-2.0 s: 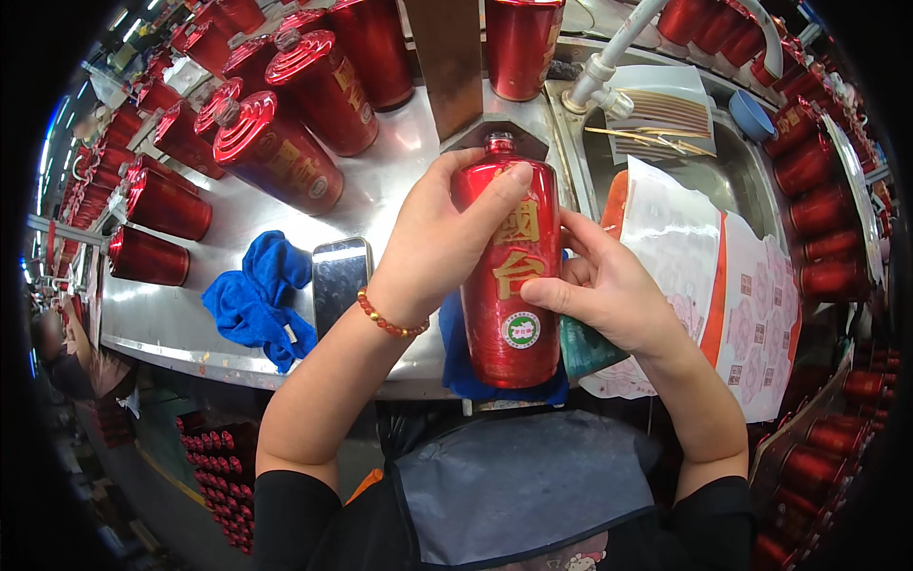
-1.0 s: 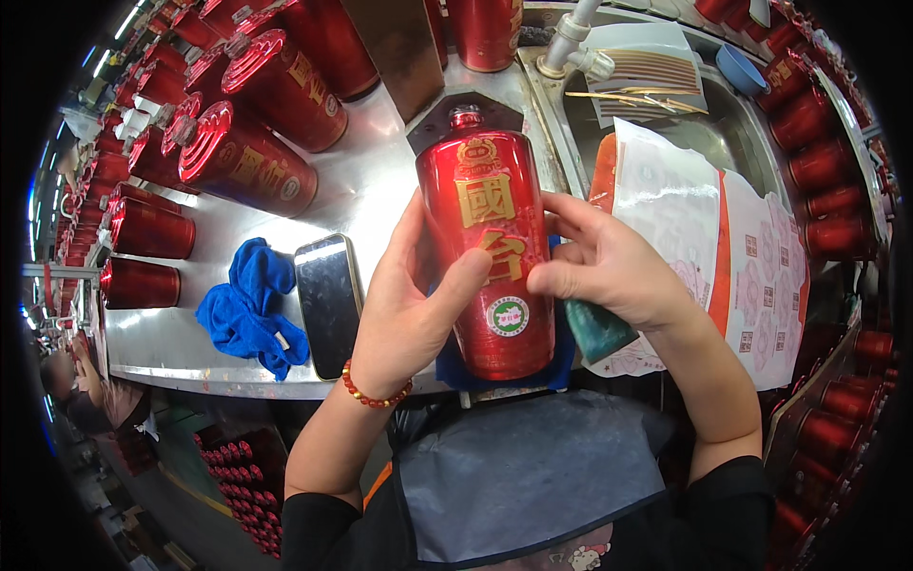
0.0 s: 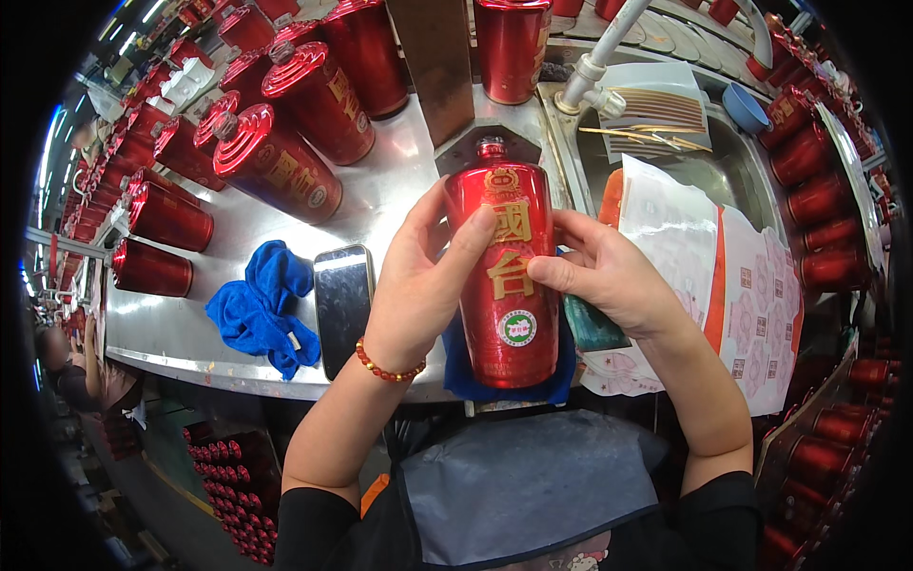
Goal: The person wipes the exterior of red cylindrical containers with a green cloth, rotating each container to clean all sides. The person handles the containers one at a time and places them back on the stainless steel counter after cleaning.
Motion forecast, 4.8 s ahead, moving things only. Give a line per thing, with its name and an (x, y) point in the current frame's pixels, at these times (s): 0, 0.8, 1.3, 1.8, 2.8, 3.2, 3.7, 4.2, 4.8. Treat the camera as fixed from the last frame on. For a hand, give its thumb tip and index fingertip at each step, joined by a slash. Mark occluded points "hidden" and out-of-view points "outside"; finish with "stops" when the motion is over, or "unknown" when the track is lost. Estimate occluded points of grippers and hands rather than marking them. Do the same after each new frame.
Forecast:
green squeegee: (592, 323) (621, 328) (608, 346) (603, 342) (600, 353) (594, 389) (612, 351) (601, 330) (597, 310)
left hand: (491, 213)/(485, 179) (463, 290)/(451, 243) (467, 299)/(467, 253) (467, 311)/(461, 254) (459, 316)/(458, 252) (484, 336)/(461, 261) (468, 302)/(450, 240) (497, 274)/(456, 210) (495, 219)/(454, 180)
right hand: (529, 260)/(521, 223) (571, 263)/(557, 231) (570, 292)/(543, 267) (553, 280)/(533, 251) (546, 301)/(531, 255) (537, 353)/(548, 269) (560, 295)/(551, 244) (547, 268)/(542, 222) (533, 240)/(532, 196)

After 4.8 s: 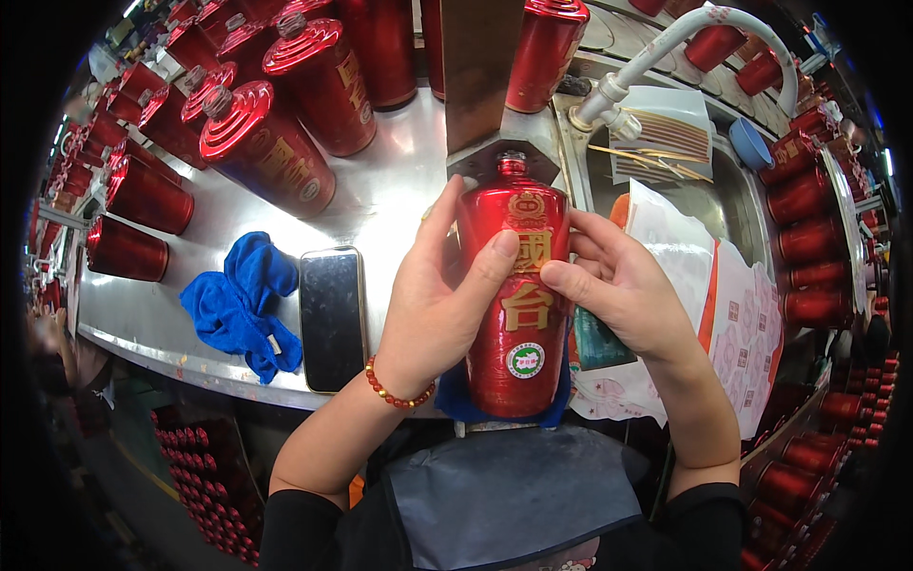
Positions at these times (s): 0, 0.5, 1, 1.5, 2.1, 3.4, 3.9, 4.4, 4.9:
green squeegee: (599, 340) (627, 238) (590, 157) (576, 149) (585, 278) (556, 384) (519, 389) (572, 303) (592, 206)
left hand: (508, 240)/(461, 188) (527, 251)/(467, 192) unknown
right hand: (545, 266)/(541, 214) (617, 175)/(591, 169) (580, 176)/(572, 141) (571, 167)/(563, 131) (590, 273)/(591, 251) (586, 396)/(566, 377) (557, 406)/(529, 378) (563, 330)/(565, 304) (581, 224)/(580, 197)

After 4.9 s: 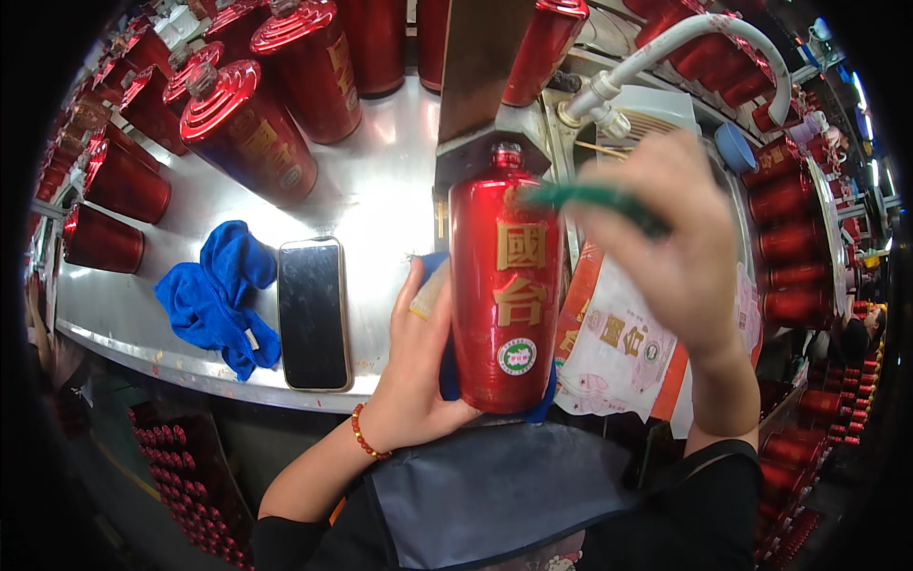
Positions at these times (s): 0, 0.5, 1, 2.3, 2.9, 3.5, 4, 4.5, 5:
green squeegee: (588, 201) (511, 268) (492, 413) (658, 328) (531, 320) (555, 313) (567, 244) (616, 194) (614, 242)
crumpled blue cloth: (218, 297) (218, 297) (218, 297) (290, 416) (186, 275) stops
left hand: (496, 392)/(475, 270) (496, 394)/(461, 275) (309, 316)/(232, 241) (272, 481)/(271, 421) (534, 417)/(457, 254) (536, 410)/(452, 252) (540, 405)/(460, 255) (525, 416)/(443, 255) (507, 414)/(431, 252)
right hand: (575, 219)/(577, 192) (549, 274)/(532, 250) (526, 392)/(503, 397) (645, 344)/(658, 311) (580, 350)/(558, 320) (587, 323)/(565, 287) (585, 264)/(565, 220) (589, 238)/(587, 209) (605, 255)/(604, 231)

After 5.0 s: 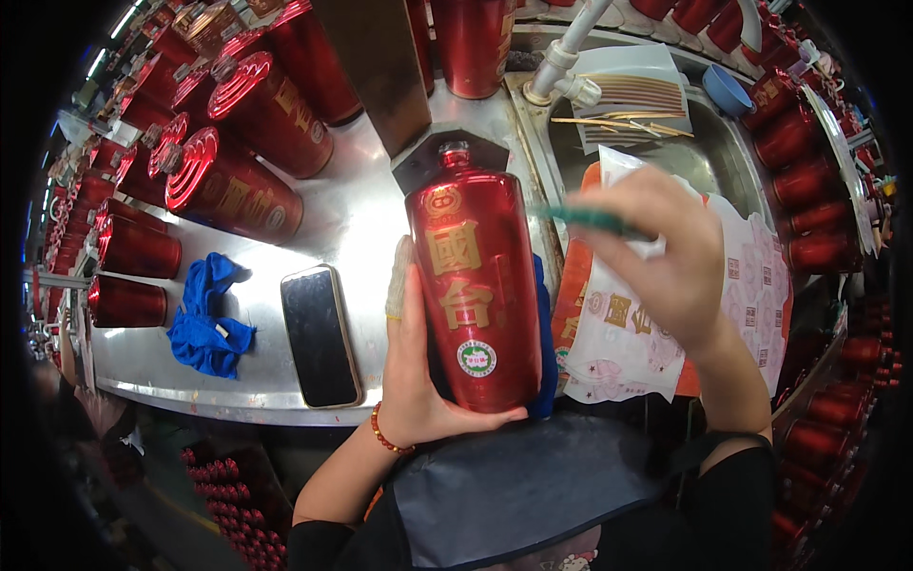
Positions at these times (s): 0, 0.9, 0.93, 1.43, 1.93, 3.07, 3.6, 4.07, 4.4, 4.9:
red bottle with gold lettering: (475, 285) (471, 305) (471, 305) (455, 310) (489, 283) (486, 279) (480, 296) (466, 300) (452, 312) (469, 295)
green squeegee: (588, 218) (617, 273) (605, 305) (530, 391) (735, 271) (748, 224) (742, 201) (640, 446) (571, 343) (570, 321)
translucent decal with square seal: hidden hidden hidden hidden hidden (726, 244) (717, 172) (547, 423) (494, 327) (502, 300)
left hand: (517, 410)/(407, 263) (519, 376)/(421, 263) (517, 377)/(426, 266) (517, 375)/(421, 279) (504, 380)/(485, 309) (488, 376)/(456, 310) (514, 374)/(417, 270) (516, 379)/(415, 262) (532, 402)/(418, 255) (482, 311)/(427, 229)
right hand: (582, 235)/(572, 209) (611, 281)/(606, 258) (597, 318)/(585, 299) (549, 398)/(517, 381) (749, 253)/(734, 232) (713, 217)/(715, 204) (723, 144)/(727, 139) (579, 360)/(577, 348) (510, 264)/(510, 258) (526, 235)/(525, 222)

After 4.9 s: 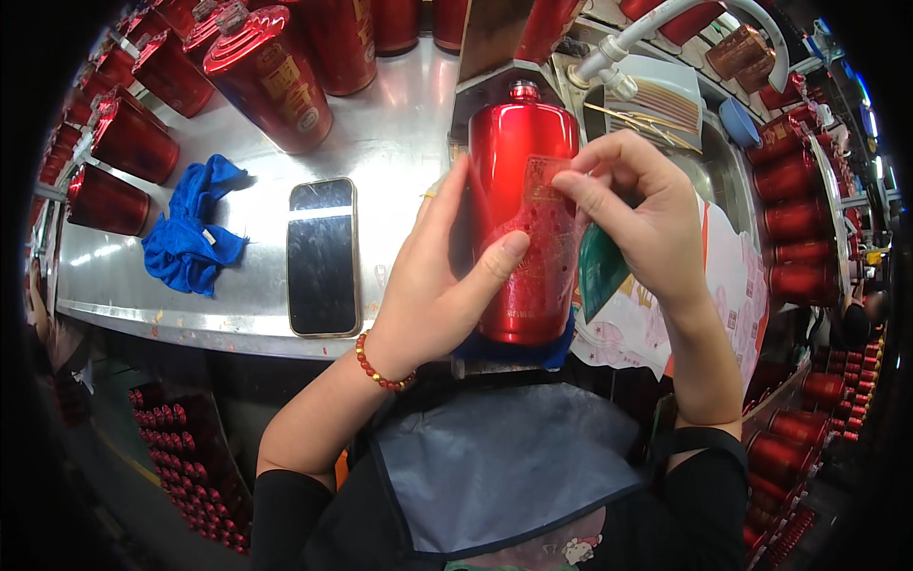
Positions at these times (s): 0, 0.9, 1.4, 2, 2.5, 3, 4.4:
green squeegee: (599, 268) (596, 359) (604, 338) (604, 325) (614, 286) (596, 83) (574, 331)
left hand: (520, 243)/(467, 164) (518, 276)/(465, 181) (496, 232)/(475, 176) (470, 235)/(464, 188) (501, 216)/(460, 154) (516, 335)/(464, 185) (524, 325)/(474, 184)
right hand: (573, 181)/(572, 171) (540, 304)/(556, 198) (557, 273)/(552, 198) (565, 257)/(545, 206) (603, 205)/(575, 183) (576, 137)/(564, 98) (592, 356)/(571, 323)

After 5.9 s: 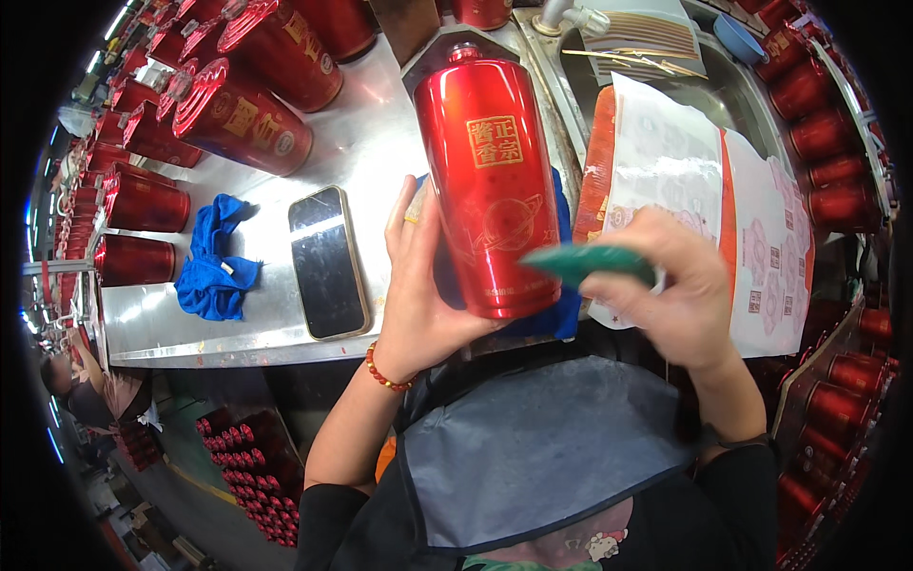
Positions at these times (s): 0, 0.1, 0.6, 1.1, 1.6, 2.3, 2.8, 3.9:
red bottle with gold lettering: (489, 186) (492, 185) (499, 187) (508, 181) (500, 194) (479, 206) (471, 212) (486, 183)
green squeegee: (588, 264) (607, 201) (539, 231) (498, 329) (607, 87) (727, 112) (720, 108) (830, 361)
translucent decal with square seal: (502, 211) (502, 211) (523, 206) (535, 211) (508, 221) hidden hidden hidden
thin gold decal strip: hidden hidden hidden hidden hidden hidden (679, 84) (679, 347)
left hand: (517, 308)/(451, 180) (520, 309)/(454, 179) (535, 301)/(436, 162) (526, 282)/(430, 163) (518, 317)/(458, 181) (514, 325)/(417, 205) (495, 322)/(414, 212) (560, 399)/(566, 376)
right hand: (592, 271)/(590, 236) (602, 226)/(601, 197) (569, 234)/(541, 213) (553, 334)/(528, 318) (608, 112)/(602, 82) (707, 65)/(703, 86) (699, 87)/(701, 83) (797, 313)/(793, 295)

